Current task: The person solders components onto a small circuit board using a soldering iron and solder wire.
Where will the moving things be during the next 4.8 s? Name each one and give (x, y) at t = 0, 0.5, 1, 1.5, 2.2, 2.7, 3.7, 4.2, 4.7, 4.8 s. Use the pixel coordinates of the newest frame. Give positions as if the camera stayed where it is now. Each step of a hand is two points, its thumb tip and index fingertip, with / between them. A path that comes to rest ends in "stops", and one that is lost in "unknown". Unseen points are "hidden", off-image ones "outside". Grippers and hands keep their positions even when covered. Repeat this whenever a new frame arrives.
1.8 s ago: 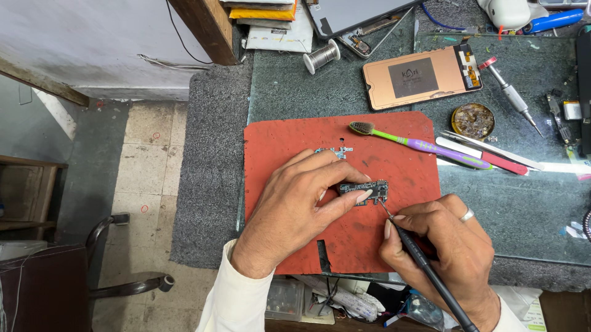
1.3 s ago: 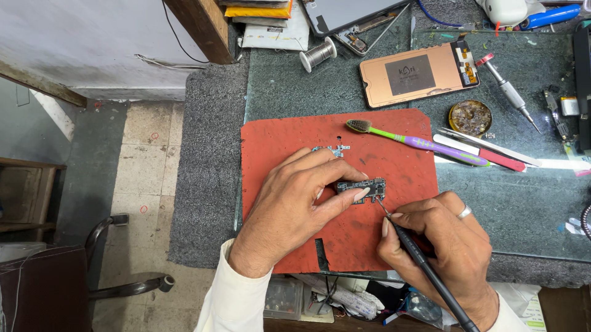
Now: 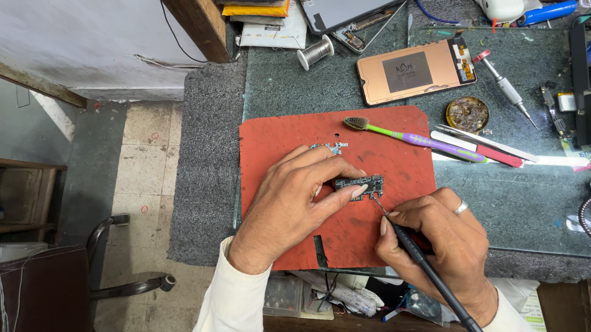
black soldering iron: (428, 268) (427, 269) (427, 268) (429, 270) (430, 273) (429, 273) (439, 280) stops

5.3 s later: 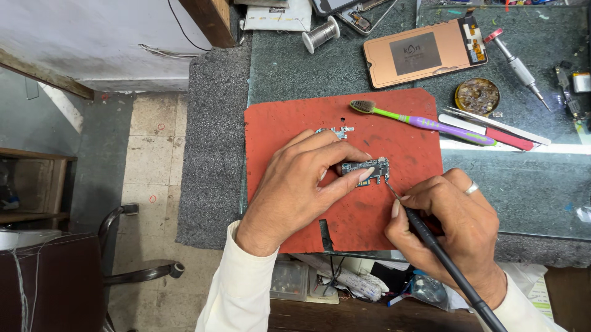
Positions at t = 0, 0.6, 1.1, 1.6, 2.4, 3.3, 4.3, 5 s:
black soldering iron: (442, 256) (443, 258) (443, 260) (447, 258) (454, 259) (459, 260) (449, 264) (452, 265)
left hand: (367, 177)/(361, 163) (366, 177)/(360, 165) (366, 177)/(361, 165) (361, 174)/(352, 163) (362, 164)/(354, 149) (363, 176)/(358, 160) (371, 176)/(363, 171) (371, 175)/(364, 170)
right hand: (398, 203)/(411, 207) (399, 203)/(412, 209) (399, 205)/(412, 213) (404, 202)/(419, 209) (406, 206)/(420, 197) (409, 213)/(417, 213) (397, 212)/(405, 213) (398, 210)/(407, 214)

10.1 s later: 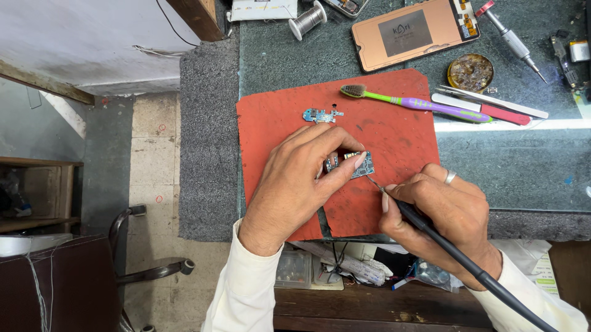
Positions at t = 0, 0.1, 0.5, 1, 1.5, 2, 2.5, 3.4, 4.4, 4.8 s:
right hand: (388, 195)/(398, 196) (389, 195)/(398, 196) (392, 193)/(401, 195) (394, 193)/(403, 195) (391, 194)/(397, 197) (393, 194)/(400, 196) (391, 194)/(399, 198) (393, 193)/(401, 196) (398, 192)/(409, 200) (397, 192)/(405, 197)

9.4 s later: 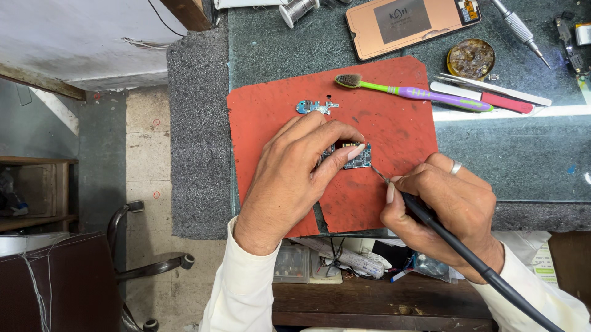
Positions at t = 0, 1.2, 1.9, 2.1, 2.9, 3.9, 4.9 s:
black soldering iron: (450, 239) (450, 239) (449, 239) (450, 239) (453, 237) (436, 243) (431, 239)
left hand: (357, 153)/(354, 141) (355, 154)/(355, 141) (356, 153)/(355, 141) (355, 153)/(355, 140) (350, 145)/(347, 138) (346, 148)/(351, 119) (345, 149)/(356, 113)
right hand: (394, 185)/(404, 194) (393, 184)/(405, 192) (393, 185)/(404, 192) (394, 184)/(404, 192) (399, 184)/(411, 185) (379, 193)/(397, 185) (376, 190)/(384, 183)

